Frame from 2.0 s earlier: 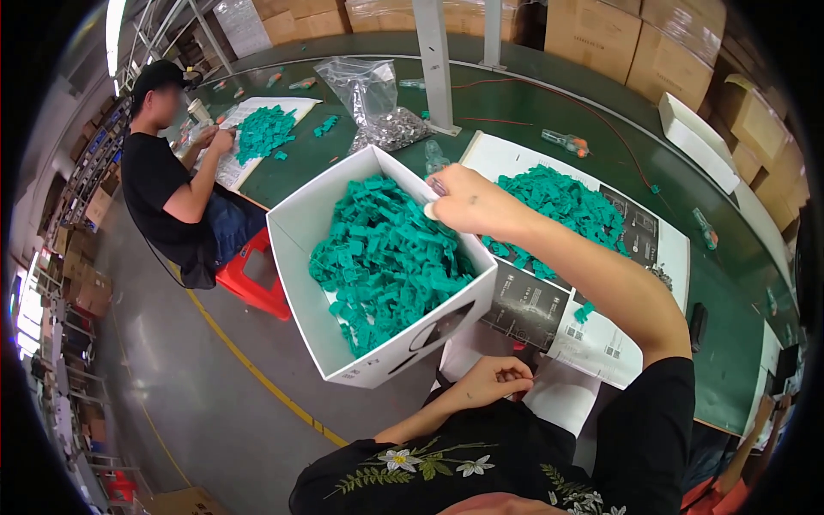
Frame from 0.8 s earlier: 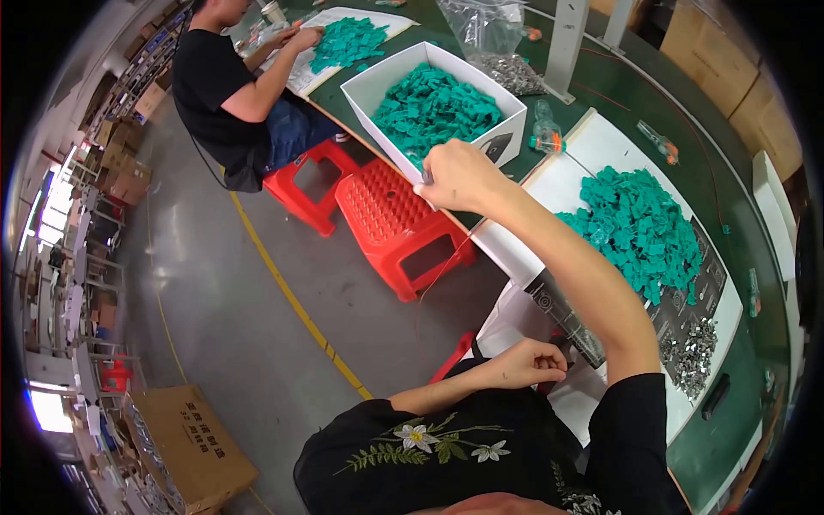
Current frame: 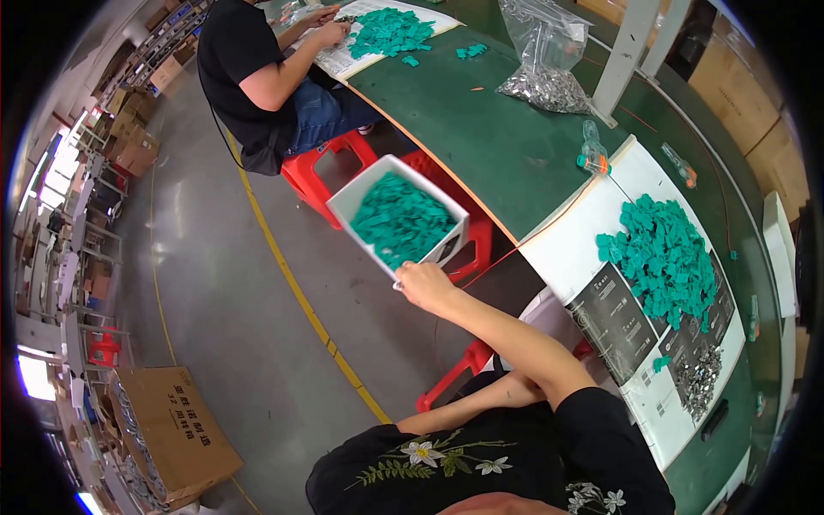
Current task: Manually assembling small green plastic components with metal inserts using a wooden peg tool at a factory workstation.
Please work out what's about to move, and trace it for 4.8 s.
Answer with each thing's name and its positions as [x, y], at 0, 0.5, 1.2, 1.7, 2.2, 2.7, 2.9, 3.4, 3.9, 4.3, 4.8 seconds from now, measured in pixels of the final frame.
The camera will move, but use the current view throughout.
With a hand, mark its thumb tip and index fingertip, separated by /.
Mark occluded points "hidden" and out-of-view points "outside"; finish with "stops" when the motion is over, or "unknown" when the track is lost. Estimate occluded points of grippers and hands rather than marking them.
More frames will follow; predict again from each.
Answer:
white cardboard box of green plastic parts: [398, 219] [416, 195] [432, 217] stops
small dark-handled pushing tool: hidden hidden [665, 417] [676, 402] [666, 403] [670, 425] [667, 423] [663, 433] [656, 437] [644, 433] [654, 436]
thin red wire: [486, 267] [496, 254] [544, 232] [557, 252] [569, 258] [589, 265] [588, 265] [599, 273] [598, 275] [591, 273] [588, 271]
left hand: [556, 395]/[564, 377] [555, 392]/[565, 376] [604, 389]/[610, 382] [611, 392]/[613, 385] [643, 380]/[651, 373] [635, 400]/[640, 392] [631, 405]/[638, 398] [638, 411]/[647, 403] [640, 409]/[648, 401] [636, 405]/[646, 396] [633, 405]/[645, 395]
right hand: [400, 290]/[405, 284] [413, 269]/[416, 258] [655, 404]/[660, 397] [672, 392]/[678, 384] [665, 394]/[672, 386] [650, 411]/[653, 400] [647, 408]/[648, 399] [648, 410]/[650, 404] [642, 414]/[648, 408] stops

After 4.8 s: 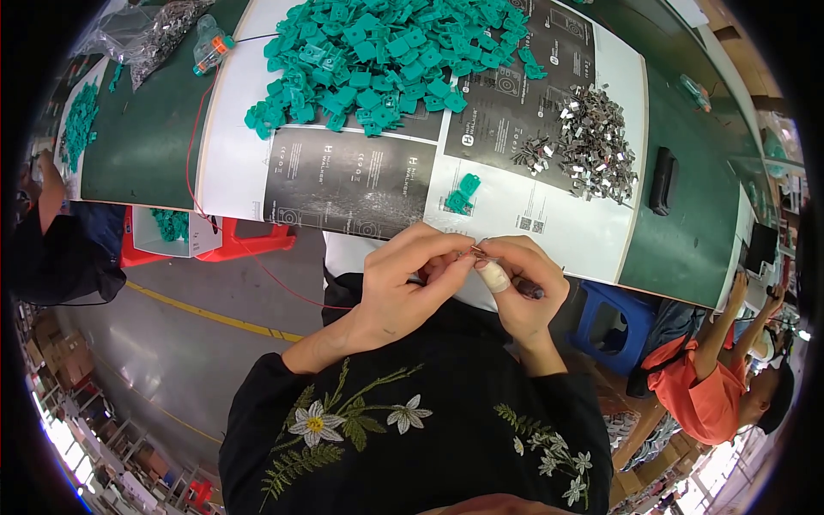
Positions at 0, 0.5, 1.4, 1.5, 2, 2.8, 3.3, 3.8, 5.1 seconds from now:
small dark-handled pushing tool: [529, 288] [522, 286] [526, 292] [514, 301] [514, 296] [477, 249] [488, 244] [515, 274] [476, 240]
small metal insert: [478, 251] [478, 251] [481, 269] [475, 256] [471, 260] [460, 215] [465, 212] [472, 241] [462, 212]
left hand: [459, 263]/[466, 241] [459, 264]/[466, 239] [457, 275]/[472, 253] [461, 273]/[474, 250] [457, 266]/[460, 254] [449, 212]/[455, 202] [455, 211]/[463, 201] [454, 243]/[455, 236] [456, 206]/[462, 198]
right hand: [478, 266]/[484, 247] [475, 258]/[482, 242] [478, 275]/[483, 265] [480, 268]/[484, 259] [489, 281]/[485, 257] [472, 232]/[473, 221] [475, 226]/[480, 219] [480, 249]/[482, 236] [475, 231]/[474, 215]

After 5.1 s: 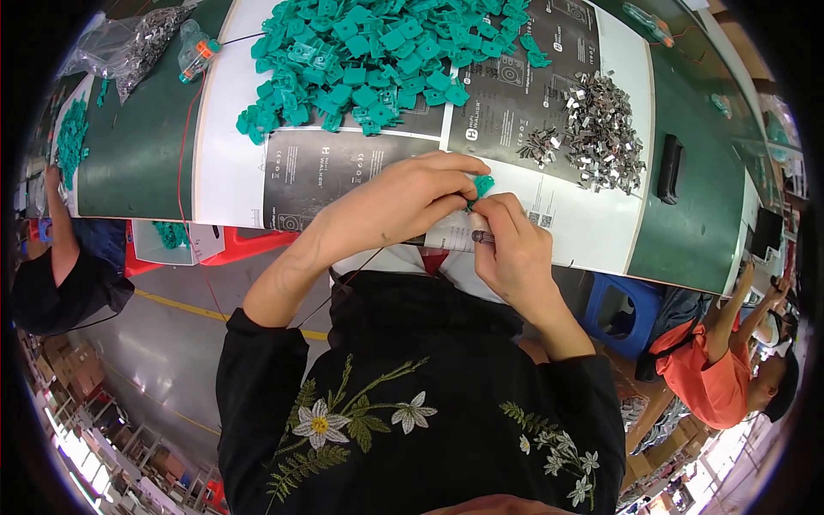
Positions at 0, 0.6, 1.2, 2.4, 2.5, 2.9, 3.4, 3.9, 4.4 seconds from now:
small green plastic part: [482, 188] [481, 205] [479, 202] [485, 204] stops
small dark-handled pushing tool: [484, 237] [519, 236] [480, 239] [495, 230] [494, 230] [490, 231] [488, 230] [486, 230] [493, 225]
left hand: [462, 204]/[468, 194] [475, 229]/[479, 220] stops
right hand: [482, 227]/[481, 211] [462, 291]/[498, 307] [441, 287]/[469, 298] [595, 180]/[548, 235] [588, 176]/[544, 232] [597, 190]/[548, 243] [598, 210]/[542, 258] [594, 202]/[542, 254] [582, 167]/[551, 214]

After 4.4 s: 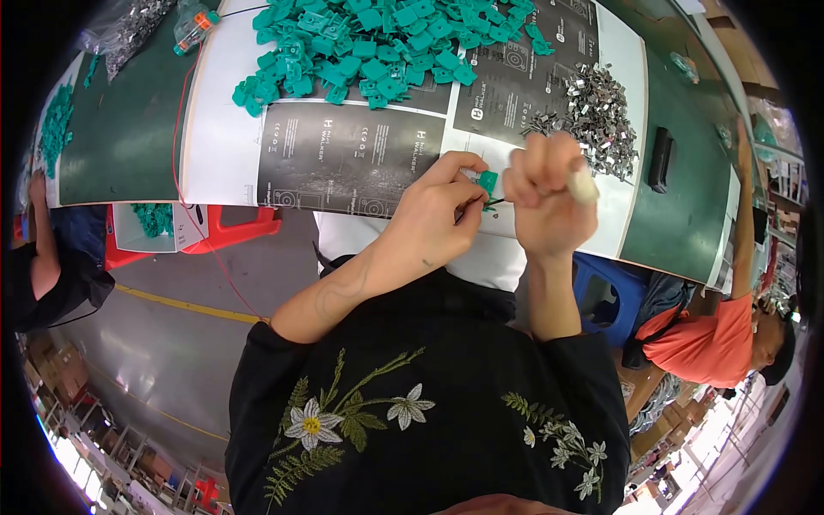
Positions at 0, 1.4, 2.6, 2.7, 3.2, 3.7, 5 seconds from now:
small dark-handled pushing tool: [500, 201] [501, 205] [600, 199] [597, 196] [529, 213] [524, 221] [510, 228]
small metal insert: hidden hidden [579, 165] [579, 164] [507, 177] [500, 181] hidden
left hand: [475, 206]/[481, 200] [472, 209]/[481, 203] [476, 204]/[480, 193] [477, 200]/[482, 187] [482, 192]/[489, 179] unknown
right hand: [588, 146]/[556, 191] [595, 190]/[569, 233] [585, 175]/[588, 164] [585, 176]/[585, 165] [513, 195]/[522, 180] [504, 196]/[514, 186] [507, 208]/[507, 190]

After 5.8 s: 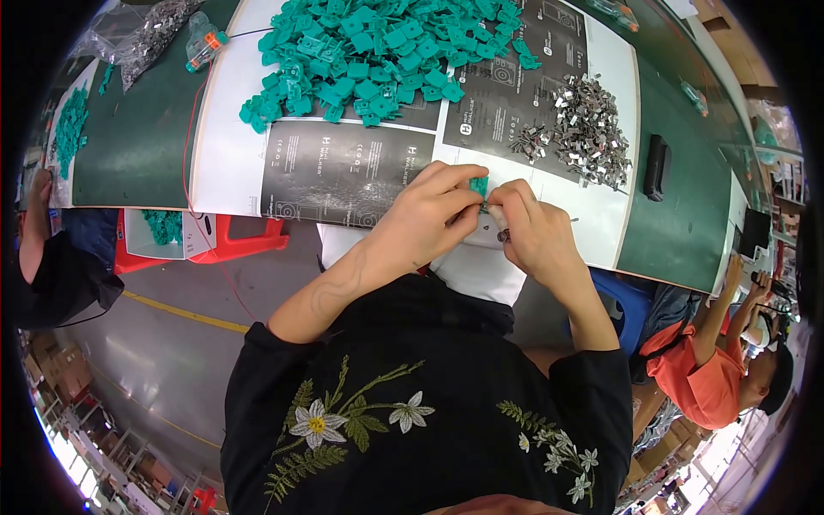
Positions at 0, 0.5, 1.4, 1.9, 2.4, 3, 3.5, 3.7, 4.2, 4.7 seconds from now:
small green plastic part: [479, 189] [478, 190] [479, 191] [479, 203] [480, 214] [480, 212] stops
small dark-handled pushing tool: [505, 236] [504, 233] [511, 232] [502, 221] [479, 244] [508, 222] [491, 211] [492, 212] [494, 213] [508, 215]
thin red wire: [193, 210] [192, 210] [194, 208] [193, 205] [193, 192] [188, 205] [188, 203] [183, 207] stops
left hand: [472, 211]/[480, 201] [474, 208]/[479, 198] [476, 211]/[482, 197] [467, 228]/[481, 211] [456, 243]/[476, 217] [449, 243]/[470, 215] [451, 243]/[468, 215] stops
right hand: [509, 226]/[498, 201] [507, 221]/[499, 197] [513, 228]/[502, 202] [448, 318]/[488, 294] [447, 292]/[477, 300] [597, 250]/[560, 274] [586, 198]/[541, 244] [554, 197]/[517, 241] [587, 172]/[547, 224] [599, 183]/[567, 232]

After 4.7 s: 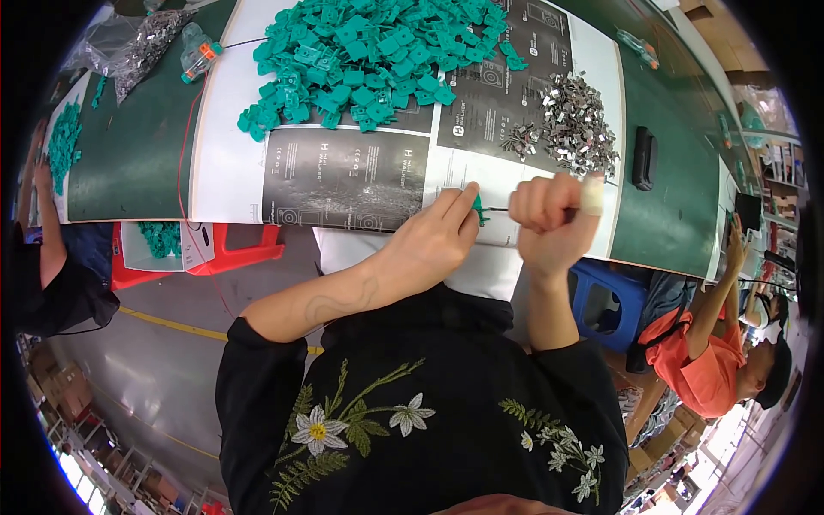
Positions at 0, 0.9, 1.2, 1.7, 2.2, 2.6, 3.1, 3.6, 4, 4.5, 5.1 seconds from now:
small green plastic part: [479, 207] [478, 211] [492, 208] [490, 211] [489, 227] [493, 236] [479, 250] [464, 285] [587, 236] [622, 40] outside
small dark-handled pushing tool: [502, 210] [507, 255] [528, 250] [527, 260] [538, 262] [544, 252] [514, 265] [486, 276] hidden hidden hidden
clear plastic device with orange cap: [200, 53] [200, 53] [200, 53] [200, 53] [200, 53] [200, 53] [200, 53] [200, 53] [185, 44] outside outside
thin red wire: [187, 220] [189, 223] [192, 217] [193, 219] [188, 219] [185, 219] [185, 216] [197, 240] [347, 274] outside outside
left hand: [453, 240]/[465, 213] [469, 231]/[474, 217] [470, 228]/[465, 214] [468, 230]/[468, 225] [472, 244]/[468, 245] [461, 254]/[466, 238] [455, 254]/[472, 235] [448, 291]/[457, 271] [217, 43]/[174, 54] outside outside
right hand: [587, 174]/[559, 223] [484, 226]/[485, 223] [497, 218]/[498, 212] [495, 225]/[493, 217] [495, 234]/[492, 233] [503, 234]/[491, 238] [487, 226]/[478, 232] [450, 290]/[453, 276] [560, 243]/[556, 243] [732, 161]/[726, 162] [593, 4]/[597, 23]

